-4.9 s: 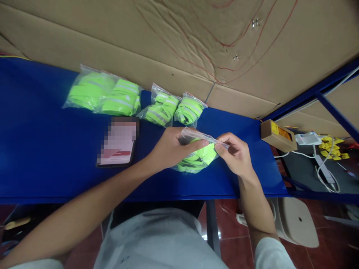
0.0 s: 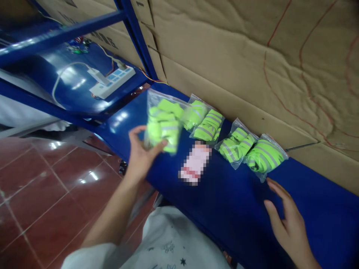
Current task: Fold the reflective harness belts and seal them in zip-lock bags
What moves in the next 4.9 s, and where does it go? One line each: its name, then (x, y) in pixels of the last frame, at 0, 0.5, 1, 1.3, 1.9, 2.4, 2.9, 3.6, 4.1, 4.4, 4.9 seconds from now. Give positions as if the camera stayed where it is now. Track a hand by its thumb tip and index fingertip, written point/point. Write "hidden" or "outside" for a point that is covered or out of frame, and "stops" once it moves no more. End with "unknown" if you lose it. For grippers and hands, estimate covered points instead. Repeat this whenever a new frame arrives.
zip-lock bag with folded reflective harness: (165, 123) (176, 106) stops
clear zip-lock bag: (236, 143) (236, 143) (236, 143) (236, 143) (241, 140) (249, 184) (241, 186) (249, 186) (243, 181) (246, 183) (242, 186)
neon green reflective harness belt: (236, 146) (236, 146) (236, 146) (236, 146) (241, 142) (245, 184) (237, 185) (242, 182) (238, 178) (238, 175) (236, 182)
left hand: (166, 141)/(147, 127) (170, 111)/(163, 102) (165, 155)/(166, 167) (211, 124)/(212, 106) (234, 156)/(248, 145) (245, 159)/(243, 163) (240, 189)/(231, 172) (272, 222)/(262, 216) (247, 188)/(251, 195) (261, 204)/(262, 207) (243, 201)/(255, 173)
right hand: (264, 200)/(268, 183) (242, 201)/(240, 187) (293, 192)/(281, 190) (257, 179)/(276, 165) (252, 179)/(263, 164) (287, 191)/(271, 187) (273, 200)/(265, 193) (267, 215)/(265, 217) (260, 208)/(264, 218) (264, 198)/(275, 216) (251, 199)/(247, 193)

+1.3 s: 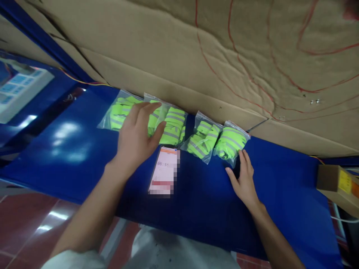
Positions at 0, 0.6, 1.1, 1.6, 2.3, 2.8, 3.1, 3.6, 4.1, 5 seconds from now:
clear zip-lock bag: (203, 138) (206, 134) (219, 176) (212, 180) (214, 178) (205, 176) (209, 176) (209, 176) (213, 186) (193, 126)
neon green reflective harness belt: (203, 140) (207, 135) (217, 177) (211, 180) (214, 176) (208, 175) (209, 171) (211, 176) (212, 187) (245, 170)
left hand: (163, 128)/(157, 107) (201, 153)/(211, 138) (207, 157)/(209, 159) (211, 186)/(202, 170) (242, 209)/(233, 206) (211, 187)/(215, 195) (229, 196)/(230, 200) (218, 195)/(223, 165) (213, 210)/(224, 182) (222, 159)/(227, 123)
right hand: (228, 167)/(240, 150) (223, 169)/(228, 153) (251, 173)/(239, 172) (241, 186)/(235, 180) (237, 203)/(236, 205) (231, 198)/(236, 206) (234, 186)/(245, 198) (225, 189)/(222, 184) (219, 199)/(216, 186) (273, 177)/(266, 184)

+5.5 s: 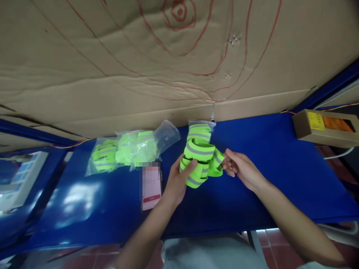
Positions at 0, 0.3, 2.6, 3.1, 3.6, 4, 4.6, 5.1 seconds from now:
neon green reflective harness belt: (201, 161) (200, 160) hidden (203, 168) (211, 193) (215, 199) (209, 195) (205, 198)
left hand: (197, 161)/(197, 153) (189, 155)/(200, 154) unknown
right hand: (226, 148)/(220, 163) (216, 163)/(218, 146) unknown

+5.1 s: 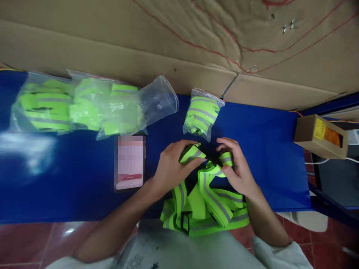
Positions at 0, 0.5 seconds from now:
right hand: (221, 165)/(218, 141) (222, 152)/(219, 145)

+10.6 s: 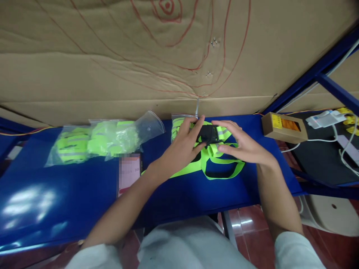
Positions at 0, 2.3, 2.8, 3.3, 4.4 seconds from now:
neon green reflective harness belt: (210, 151) hidden (196, 162) (197, 157) (200, 158)

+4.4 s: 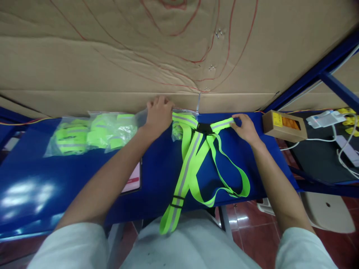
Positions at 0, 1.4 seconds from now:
neon green reflective harness belt: (200, 153) (231, 118)
left hand: (172, 112)/(175, 109) (248, 155)/(252, 122)

